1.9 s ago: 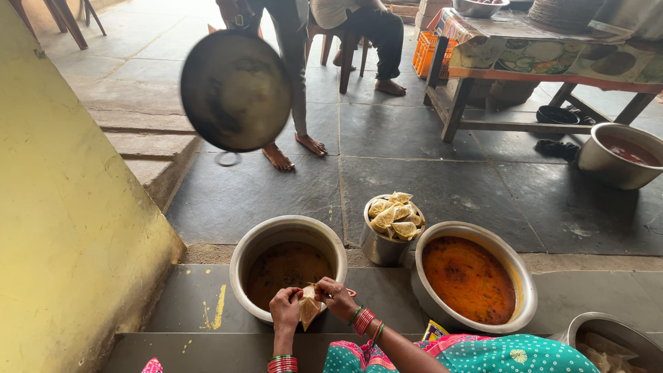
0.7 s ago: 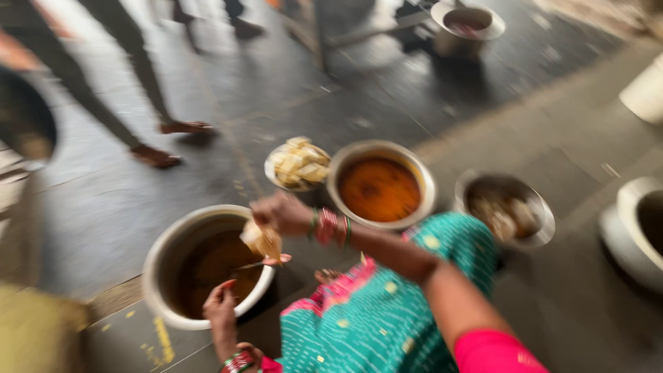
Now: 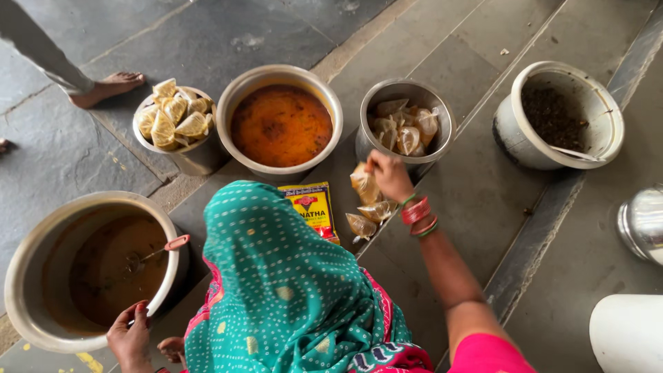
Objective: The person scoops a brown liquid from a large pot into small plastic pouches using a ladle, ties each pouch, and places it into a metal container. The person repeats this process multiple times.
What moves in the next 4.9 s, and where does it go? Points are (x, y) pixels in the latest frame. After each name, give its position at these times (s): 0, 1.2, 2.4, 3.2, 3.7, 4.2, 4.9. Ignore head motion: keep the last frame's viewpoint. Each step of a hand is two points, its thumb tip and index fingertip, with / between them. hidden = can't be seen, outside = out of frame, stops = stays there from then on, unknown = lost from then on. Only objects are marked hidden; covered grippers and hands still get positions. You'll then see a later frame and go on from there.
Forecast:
tied pouch of brown curry: (365, 184) (345, 201) (416, 106) (416, 106) (416, 106) (416, 106) hidden
tied pouch of brown curry: (377, 210) (377, 210) (366, 194) (361, 195) (349, 202) (376, 149) (405, 121)
tied pouch of brown curry: (360, 225) (360, 225) (360, 225) (360, 225) (360, 225) (360, 225) (358, 204)
left hand: (143, 298)/(144, 299) (156, 315)/(154, 316) (160, 317)/(157, 319) (167, 313)/(167, 314) (169, 311)/(167, 313) (169, 303)/(167, 307) (175, 294)/(173, 298)
right hand: (367, 162)/(370, 164) (344, 214)/(346, 210) (357, 194)/(368, 185) (357, 206)/(377, 186) (348, 211)/(352, 193) (375, 154)/(385, 141) (336, 226)/(345, 193)

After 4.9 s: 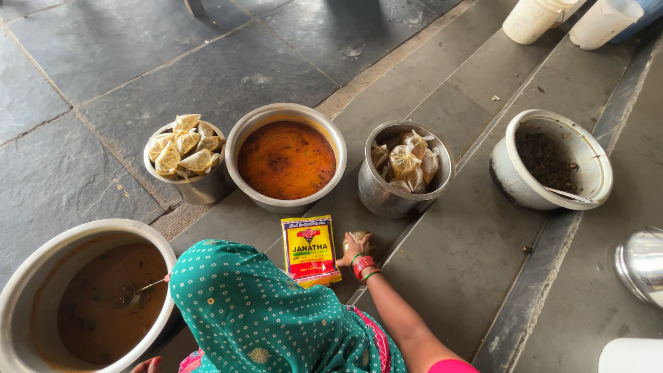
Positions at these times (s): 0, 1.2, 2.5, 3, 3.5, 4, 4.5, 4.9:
tied pouch of brown curry: (358, 241) (400, 157) stops
clear plastic pouch: hidden (285, 276) (222, 156) (202, 269) (186, 270) (200, 268) (208, 243) (208, 244)
left hand: (166, 331)/(164, 335) (214, 276)/(214, 267) (127, 308)/(125, 298) (173, 279)/(155, 261) (143, 275)/(145, 271) (156, 269)/(152, 269) (186, 275)/(171, 262) (162, 270)/(161, 270)
right hand: (335, 263)/(345, 229) (325, 297)/(323, 287) (214, 153)/(206, 153) (159, 244)/(162, 246) (191, 232)/(188, 228) (197, 248)/(191, 236) (214, 213)/(212, 214) (208, 219)/(209, 196)

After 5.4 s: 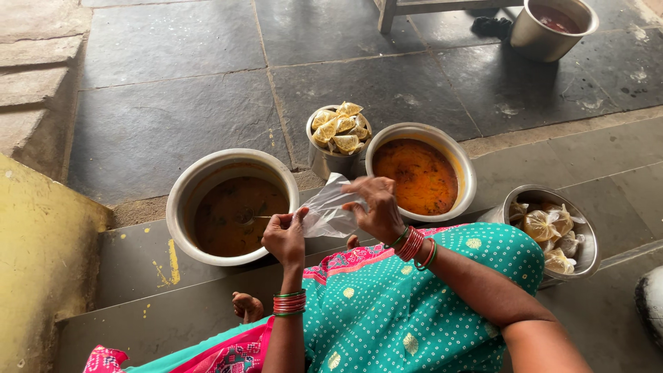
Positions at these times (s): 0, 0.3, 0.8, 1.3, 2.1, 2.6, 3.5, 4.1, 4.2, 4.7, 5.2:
clear plastic pouch: (328, 209) (335, 211) (328, 215) (336, 236) (348, 234) (347, 230) (342, 234) (339, 210) (342, 208) (334, 219) (332, 212)
left hand: (301, 207)/(297, 214) (314, 210)/(309, 218) (310, 211)/(306, 220) (323, 215)/(314, 225) (333, 219)/(326, 225) (328, 218)/(322, 229) (316, 225)/(315, 225) (315, 218)/(313, 204) (335, 226)/(321, 206) (310, 230)/(326, 223) (300, 216)/(308, 198)
right hand: (346, 205)/(349, 183) (331, 227)/(334, 217) (344, 241)/(347, 231) (343, 230)/(344, 227) (354, 209)/(353, 214) (350, 220)/(353, 214) (348, 223)/(352, 216) (368, 187)/(370, 181) (365, 192)/(368, 180) (349, 212)/(356, 203) (345, 188)/(346, 186)

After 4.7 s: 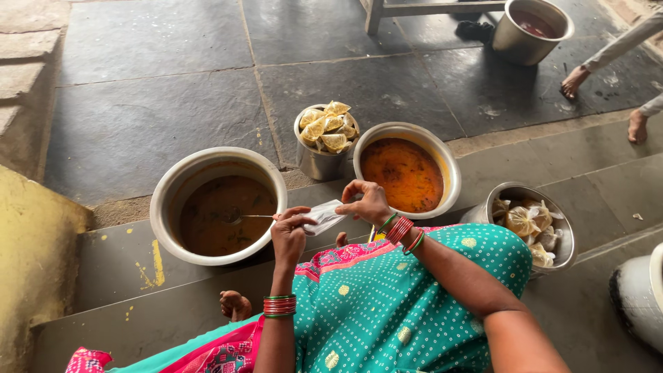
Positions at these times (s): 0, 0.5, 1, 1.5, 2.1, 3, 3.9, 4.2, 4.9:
clear plastic pouch: (322, 217) (320, 209) (209, 217) (166, 245) (167, 253) (171, 253) (171, 247) (168, 247) (183, 228)
steel ladle with pink handle: (258, 217) (258, 217) (262, 215) (251, 215) (256, 208) (255, 211) (258, 207) (247, 227) (246, 200)
left hand: (299, 227)/(315, 220) (289, 212)/(297, 194) (198, 220)/(183, 210) (144, 239)/(144, 246) (138, 249)/(147, 256) (144, 251)/(154, 257) (141, 244)/(154, 252) (139, 247)/(150, 253) (171, 228)/(166, 231)
right hand: (338, 209)/(344, 201) (333, 186)/(334, 184) (275, 215)/(286, 197) (256, 213)/(263, 219) (264, 215)/(269, 216) (265, 219)/(268, 219) (273, 215)/(268, 210) (258, 225)/(259, 226) (287, 203)/(281, 202)

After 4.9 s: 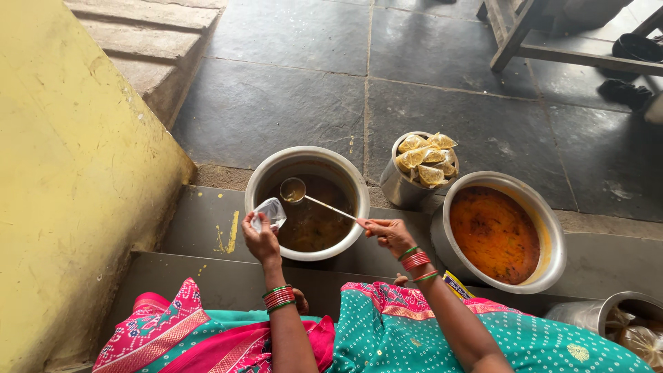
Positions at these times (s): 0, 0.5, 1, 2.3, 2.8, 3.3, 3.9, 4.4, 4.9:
clear plastic pouch: (269, 216) (290, 214) (287, 212) (286, 214) (283, 217) (287, 218) (293, 213) (319, 222) (335, 234)
steel ladle with pink handle: (329, 207) (343, 203) (339, 205) (335, 227) (346, 197) (338, 200) (342, 215) (350, 227) (350, 227)
left hand: (261, 213)/(255, 213) (293, 214)/(277, 205) (293, 211)/(273, 201) (289, 217)/(272, 205) (288, 220)/(271, 209) (291, 218)/(273, 208) (296, 218)/(281, 204) (315, 226)/(312, 207) (334, 232)/(337, 214)
right hand: (369, 226)/(362, 222) (390, 221)/(382, 213) (385, 226)/(380, 211) (347, 235)/(345, 230) (387, 212)/(382, 204) (391, 217)/(387, 204) (355, 222)/(356, 218) (346, 209)/(343, 207) (343, 231)/(341, 225)

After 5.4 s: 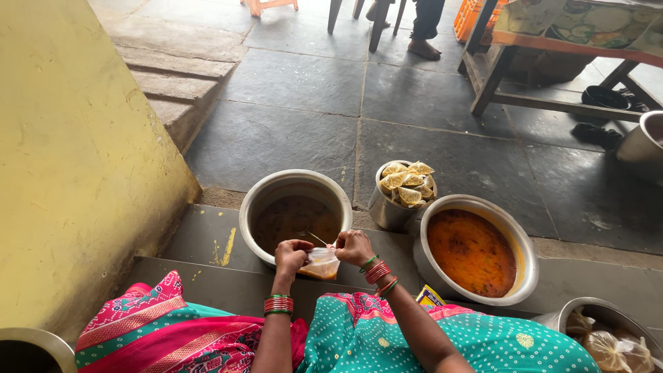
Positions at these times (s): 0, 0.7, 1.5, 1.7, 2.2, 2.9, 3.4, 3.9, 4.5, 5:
clear plastic pouch: (320, 264) (324, 260) (328, 259) (334, 286) (330, 230) (326, 267) (325, 251) (324, 253) (326, 256) (331, 253)
left hand: (304, 253)/(311, 244) (308, 246)/(314, 242) (315, 255)/(317, 256) (315, 277)/(320, 280) (313, 247)/(317, 246) (309, 253)/(315, 254) (317, 248)/(319, 254) (314, 243)/(323, 243) (319, 244)/(328, 244) (328, 252)/(329, 258)
right hand: (329, 247)/(339, 249) (344, 244)/(339, 240) (342, 248)/(337, 249) (355, 269)/(350, 271) (346, 240)/(341, 243) (334, 249)/(332, 254) (341, 238)/(339, 235) (329, 252)/(328, 229) (326, 249)/(326, 245) (339, 237)/(337, 238)

